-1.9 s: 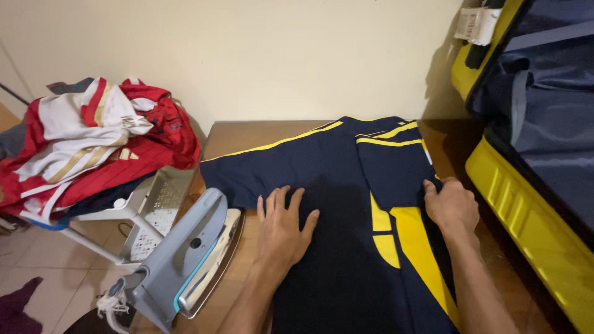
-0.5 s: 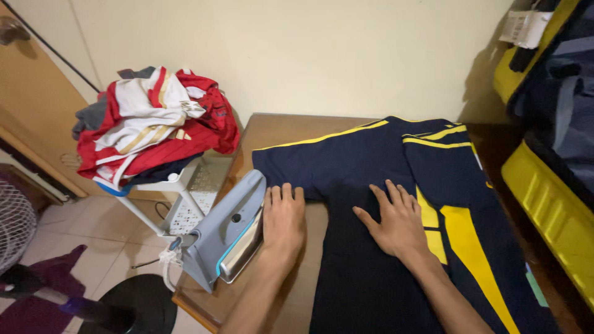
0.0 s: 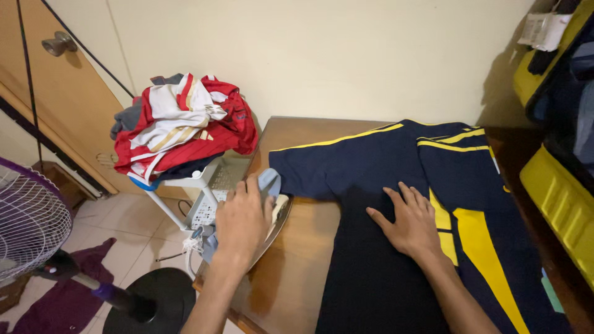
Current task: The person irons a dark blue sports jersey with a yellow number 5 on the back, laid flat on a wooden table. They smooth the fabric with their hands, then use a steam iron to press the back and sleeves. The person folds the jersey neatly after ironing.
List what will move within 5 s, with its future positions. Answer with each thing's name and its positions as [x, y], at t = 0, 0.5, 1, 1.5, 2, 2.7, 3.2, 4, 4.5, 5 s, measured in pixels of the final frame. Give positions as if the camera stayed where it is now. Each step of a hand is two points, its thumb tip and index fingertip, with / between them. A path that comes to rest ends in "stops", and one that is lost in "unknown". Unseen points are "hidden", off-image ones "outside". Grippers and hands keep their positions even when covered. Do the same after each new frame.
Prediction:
gray-blue steam iron: [251, 221] [248, 246] [262, 245] stops
dark blue jersey with yellow trim: [413, 223] [413, 223] [414, 223] [412, 209] [410, 217] [409, 209] stops
left hand: [273, 199]/[252, 179] [277, 223]/[255, 217] [283, 183]/[265, 191] [288, 166]/[268, 169] [283, 161]/[283, 162] [295, 170]/[285, 161] [289, 161]/[277, 147] [285, 192]/[282, 148] [298, 193]/[299, 184] [293, 182]/[299, 173]
right hand: [369, 212]/[389, 188] [370, 211]/[390, 188] [368, 192]/[383, 177] [373, 142]/[372, 136] [382, 134]/[384, 131] [339, 159]/[347, 145] [338, 177]/[334, 169] [346, 182]/[345, 177] [339, 191]/[342, 187] [343, 190]/[345, 182]

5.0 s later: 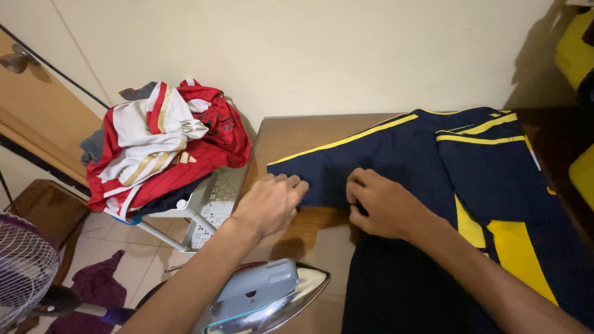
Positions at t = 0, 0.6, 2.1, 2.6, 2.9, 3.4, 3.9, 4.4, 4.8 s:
dark blue jersey with yellow trim: [432, 218] [431, 219] [426, 219] [431, 218] [427, 215] [422, 227] [415, 233] [420, 241] [420, 241]
left hand: [291, 205]/[298, 193] [280, 231]/[282, 222] [264, 158]/[263, 149] [313, 210]/[293, 197] [299, 223]/[288, 199] [304, 209]/[297, 191] [363, 218]/[361, 214] [405, 244]/[389, 208] [424, 261]/[384, 218]
right hand: [354, 212]/[355, 202] [346, 226]/[349, 217] [300, 210]/[299, 202] [396, 131]/[400, 121] [386, 143]/[399, 123] [434, 152]/[449, 122] [477, 213]/[498, 184] [473, 235]/[497, 201] [471, 236]/[494, 201]

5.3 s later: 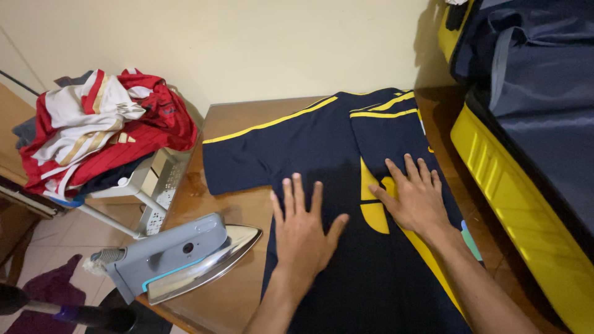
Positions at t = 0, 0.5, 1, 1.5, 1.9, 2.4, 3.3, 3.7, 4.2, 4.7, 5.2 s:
gray-blue steam iron: [179, 257] [179, 257] [179, 257] [179, 257] [179, 257] [179, 257] [179, 257] [179, 257] [179, 257] [187, 249] [192, 255]
left hand: [344, 218]/[316, 184] [325, 224]/[309, 198] [316, 259]/[314, 232] [325, 267]/[301, 229] [341, 263]/[315, 225] [362, 233]/[336, 196] [362, 243]/[345, 204] [323, 297]/[304, 253] [204, 287]/[192, 262] [199, 243]/[171, 221] [189, 234]/[175, 240]
right hand: [371, 190]/[391, 162] [375, 187]/[394, 160] [392, 202]/[414, 168] [405, 233]/[430, 200] [407, 233]/[432, 202] [406, 234]/[432, 204] [408, 234]/[434, 203] [408, 233]/[433, 202] [404, 231]/[429, 200] [358, 240]/[383, 201] [261, 217]/[265, 188]

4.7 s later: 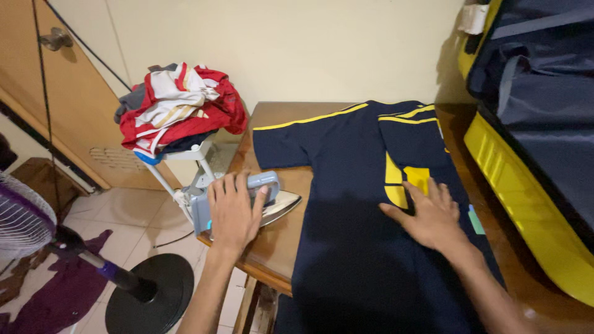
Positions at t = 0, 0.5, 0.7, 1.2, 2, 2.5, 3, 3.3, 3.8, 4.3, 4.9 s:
gray-blue steam iron: [246, 204] [245, 210] [244, 201] [236, 193] [262, 140] [282, 142] [269, 140] [269, 142] [262, 151] [274, 151] [274, 151]
left hand: [265, 192]/[247, 173] [258, 185]/[242, 192] [259, 172]/[239, 189] [250, 164]/[231, 179] [286, 119]/[260, 121] [302, 122]/[282, 122] [281, 122]/[266, 118] [281, 120]/[265, 122] [278, 129]/[259, 132] [294, 132]/[272, 130] [292, 134]/[271, 131]
right hand: [385, 212]/[407, 185] [305, 189]/[309, 167] [300, 175]/[303, 156] [302, 171]/[307, 162] [306, 170]/[311, 165] stops

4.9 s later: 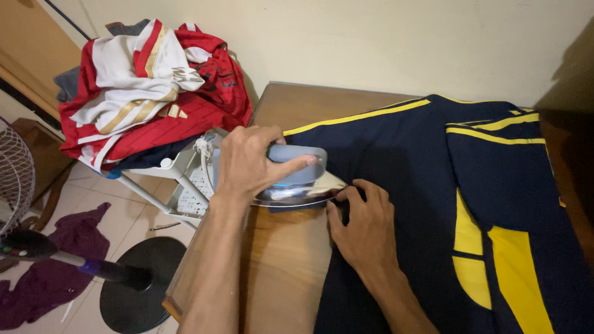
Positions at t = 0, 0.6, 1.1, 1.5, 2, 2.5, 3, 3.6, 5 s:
gray-blue steam iron: [280, 174] [274, 168] [281, 173] [268, 171] [275, 170] [283, 168] [280, 169] [273, 155] [270, 146]
left hand: [312, 159]/[278, 145] [304, 150]/[271, 142] [313, 159]/[277, 147] [297, 153]/[262, 144] [304, 155]/[268, 147] [314, 149]/[277, 142] [310, 146]/[274, 139] [293, 119]/[272, 116] [291, 115]/[271, 114]
right hand: [331, 207]/[342, 197] [353, 199]/[361, 179] [363, 193]/[370, 178] [379, 192]/[392, 171] [368, 194]/[384, 171] [358, 188]/[379, 172] [329, 212]/[330, 196] [325, 214]/[328, 197] [294, 238]/[300, 195]

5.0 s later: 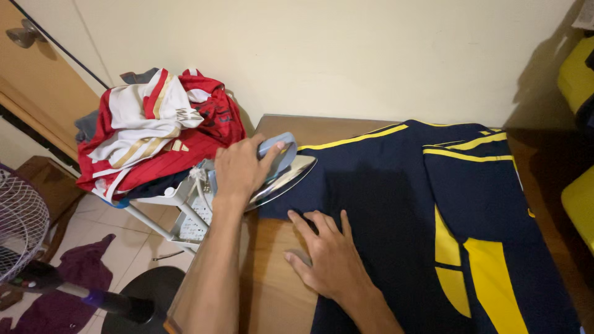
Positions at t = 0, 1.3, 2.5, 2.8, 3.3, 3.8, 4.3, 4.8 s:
gray-blue steam iron: [265, 173] [265, 169] [298, 195] [276, 208] [254, 220] [257, 216] [294, 191] [305, 185]
left hand: [282, 144]/[265, 144] [279, 128]/[254, 145] [315, 149]/[293, 162] [293, 165]/[268, 173] [267, 177]/[242, 189] [271, 162]/[253, 175] [331, 155]/[294, 162] [337, 149]/[303, 160]
right hand: [289, 256]/[293, 216] [288, 254]/[296, 216] [354, 220]/[375, 193] [351, 218]/[379, 193] [352, 217]/[378, 192] [352, 219]/[376, 192] [351, 220]/[376, 192] [363, 205]/[380, 188]

